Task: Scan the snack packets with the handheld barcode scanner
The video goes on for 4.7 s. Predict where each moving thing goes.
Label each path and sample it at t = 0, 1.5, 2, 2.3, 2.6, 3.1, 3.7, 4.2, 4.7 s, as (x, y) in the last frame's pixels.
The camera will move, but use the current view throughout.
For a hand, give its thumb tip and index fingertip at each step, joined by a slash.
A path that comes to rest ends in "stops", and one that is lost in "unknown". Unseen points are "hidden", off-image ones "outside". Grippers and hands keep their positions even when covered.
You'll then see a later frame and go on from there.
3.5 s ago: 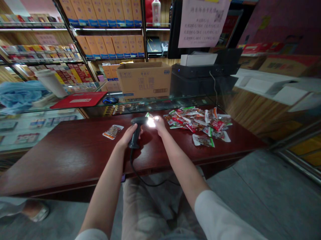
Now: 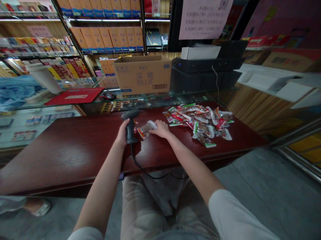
black handheld barcode scanner: (130, 124) (138, 128) (140, 127) (142, 126) (155, 123) (190, 126) (200, 130) (195, 129) (171, 119)
orange-edged snack packet: (146, 129) (169, 116) (193, 123) (192, 124) (196, 127) hidden hidden (158, 119) (140, 116)
left hand: (130, 118)/(135, 121) (139, 120)/(144, 128) (138, 121)/(146, 126) (142, 122)/(144, 123) (157, 122)/(151, 120) (177, 123)/(176, 123) (189, 129)/(186, 127) (160, 124)/(157, 115) (139, 112)/(141, 111)
right hand: (149, 131)/(153, 126) (170, 113)/(173, 107) (192, 124)/(196, 118) (190, 127)/(194, 118) (157, 134)/(161, 127) (186, 129)/(186, 128) (198, 131)/(195, 128) (192, 131)/(191, 132) (167, 122)/(167, 121)

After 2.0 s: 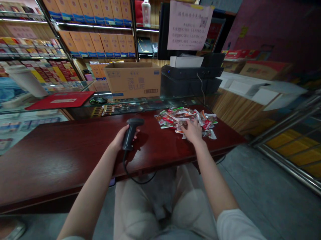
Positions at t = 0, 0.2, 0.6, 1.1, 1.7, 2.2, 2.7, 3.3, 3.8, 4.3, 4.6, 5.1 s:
black handheld barcode scanner: (132, 131) (133, 130) (146, 126) (179, 128) (188, 131) (184, 130) (161, 122) (159, 128) (159, 128) (159, 129) (159, 128) (161, 126)
orange-edged snack packet: (183, 125) (181, 126) (185, 129) hidden hidden (149, 122) (131, 120) (133, 121) (133, 122) (134, 123) (134, 123) (131, 128)
left hand: (130, 124)/(137, 129) (133, 125)/(135, 126) (148, 125)/(142, 123) (167, 126)/(166, 126) (179, 131)/(176, 129) (151, 127)/(148, 118) (130, 116)/(132, 115) (131, 118)/(133, 116) (131, 118)/(133, 117) (131, 119)/(135, 119) (132, 119)/(134, 118) (130, 123)/(127, 122)
right hand: (182, 126)/(185, 121) (180, 129)/(183, 121) (148, 137)/(152, 130) (175, 131)/(176, 130) (186, 133)/(184, 130) (180, 132)/(180, 134) (158, 124)/(157, 124) (156, 132)/(154, 131) (156, 132)/(154, 131) (156, 133)/(156, 132) (156, 132)/(155, 131) (158, 129)/(156, 129)

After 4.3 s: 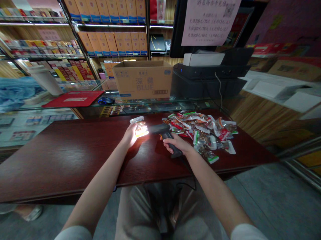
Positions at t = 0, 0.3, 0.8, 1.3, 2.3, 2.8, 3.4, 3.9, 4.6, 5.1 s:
black handheld barcode scanner: (166, 137) (166, 136) (169, 134) (178, 128) (215, 120) (207, 123) (196, 126) (202, 124) (201, 119) (191, 116)
orange-edged snack packet: (140, 127) (140, 127) (136, 132) (139, 132) (123, 134) stops
pile of snack packets: (202, 133) (202, 133) (202, 133) (202, 133) (196, 129) (191, 130) (180, 133) (180, 132) (181, 131) (173, 130)
green-edged snack packet: hidden hidden hidden hidden hidden hidden hidden (189, 145) (165, 120) (155, 117)
left hand: (137, 122)/(142, 122) (138, 123)/(141, 121) (136, 126)/(133, 125) (140, 132)/(138, 131) (200, 152)/(196, 130) (199, 155)/(200, 139) (183, 156)/(186, 144) (198, 167)/(207, 160) (166, 124)/(168, 127) (153, 120)/(155, 118)
right hand: (163, 141)/(163, 140) (163, 140)/(161, 139) (165, 137)/(163, 136) (174, 130)/(173, 130) (211, 114)/(208, 116) unknown

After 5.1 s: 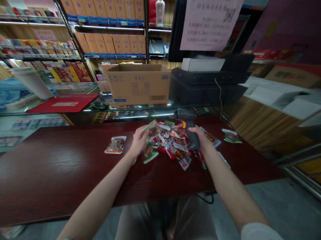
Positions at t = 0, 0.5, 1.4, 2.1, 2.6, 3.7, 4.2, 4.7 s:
black handheld barcode scanner: (190, 126) (194, 129) (182, 134) (187, 133) (193, 133) (187, 142) (183, 146) (183, 146)
green-edged snack packet: (150, 129) (143, 125) (147, 128) (127, 138) (122, 142) (108, 139) stops
green-edged snack packet: (149, 153) (149, 153) (149, 153) (149, 153) (149, 153) (145, 138) (150, 140) (153, 139)
left hand: (149, 130)/(151, 127) (141, 132)/(146, 127) (144, 134)/(143, 137) (130, 138)/(127, 136) (120, 144)/(123, 140) (144, 135)/(140, 132) (148, 139)/(144, 136) (147, 138)/(142, 140)
right hand: (187, 128)/(181, 126) (192, 131)/(186, 130) (178, 139)/(182, 141) (183, 135)/(183, 134) (187, 134)/(188, 134) (183, 146)/(184, 146) (180, 150)/(180, 148) (180, 151)/(181, 148)

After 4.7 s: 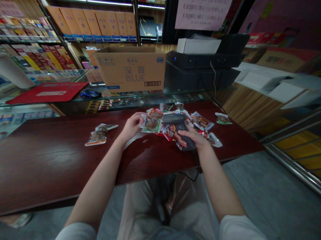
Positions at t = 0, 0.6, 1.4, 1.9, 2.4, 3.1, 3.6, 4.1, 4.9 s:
black handheld barcode scanner: (181, 127) (182, 127) (184, 125) (183, 125) (184, 124) (184, 125) (185, 124) stops
green-edged snack packet: (151, 123) (150, 121) (113, 121) (121, 117) stops
orange-edged snack packet: hidden hidden (156, 114) (156, 115) (143, 112) (144, 112) (123, 117) (108, 122) (106, 123)
left hand: (145, 123)/(141, 126) (142, 122)/(139, 125) (107, 124)/(108, 123) (151, 120)/(152, 113) (141, 116)/(137, 111) (142, 120)/(140, 109) (126, 120)/(126, 115) (128, 124)/(126, 121) (145, 127)/(142, 120)

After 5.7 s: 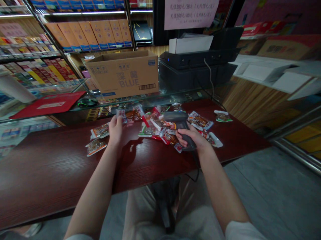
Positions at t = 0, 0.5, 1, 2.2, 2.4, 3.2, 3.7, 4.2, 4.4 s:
clear snack packet with red label: (129, 115) (135, 125) (132, 123) (107, 125) (105, 126) (102, 128) stops
red snack packet: hidden (149, 118) (149, 118) (149, 118) (149, 118) (149, 117) (133, 118) (126, 109) (127, 110)
left hand: (121, 115)/(123, 116) (134, 123)/(129, 124) (132, 123)/(124, 129) (110, 121)/(111, 122) (105, 124)/(104, 125) (147, 127)/(147, 120) (136, 120)/(131, 114) (133, 120)/(135, 118) (134, 120)/(137, 119)

